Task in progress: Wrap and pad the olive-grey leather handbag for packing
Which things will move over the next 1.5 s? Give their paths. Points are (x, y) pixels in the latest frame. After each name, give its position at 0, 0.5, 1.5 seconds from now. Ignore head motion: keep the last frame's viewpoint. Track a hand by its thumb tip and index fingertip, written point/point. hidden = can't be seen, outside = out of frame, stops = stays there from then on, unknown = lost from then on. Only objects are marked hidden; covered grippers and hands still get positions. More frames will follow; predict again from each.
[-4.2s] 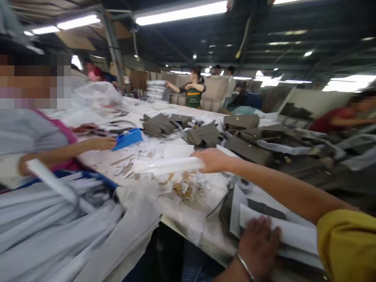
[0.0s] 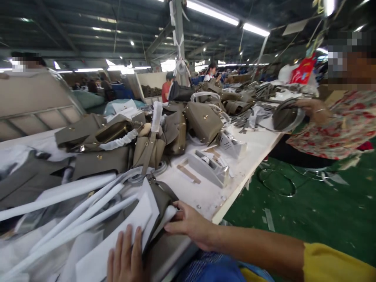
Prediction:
single white foam tube: (168, 214) (154, 212) (154, 212)
left hand: (145, 249)/(138, 230) (139, 246)/(125, 228) (129, 244)/(123, 223)
right hand: (166, 231)/(168, 211) (190, 177)/(185, 174) (195, 204)/(188, 196)

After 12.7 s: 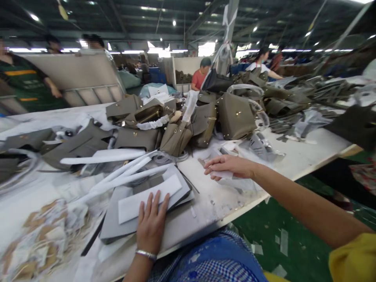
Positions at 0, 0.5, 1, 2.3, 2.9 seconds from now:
thin translucent wrapping sheet: (230, 172) (254, 163) stops
left hand: (160, 212)/(168, 196) (160, 211)/(168, 195) (155, 209)/(158, 190) (175, 220)/(180, 205) (171, 214)/(178, 199)
right hand: (210, 168)/(205, 168) (201, 177)/(196, 169) (191, 219)/(185, 201) (177, 176)/(170, 172) (172, 166)/(169, 158)

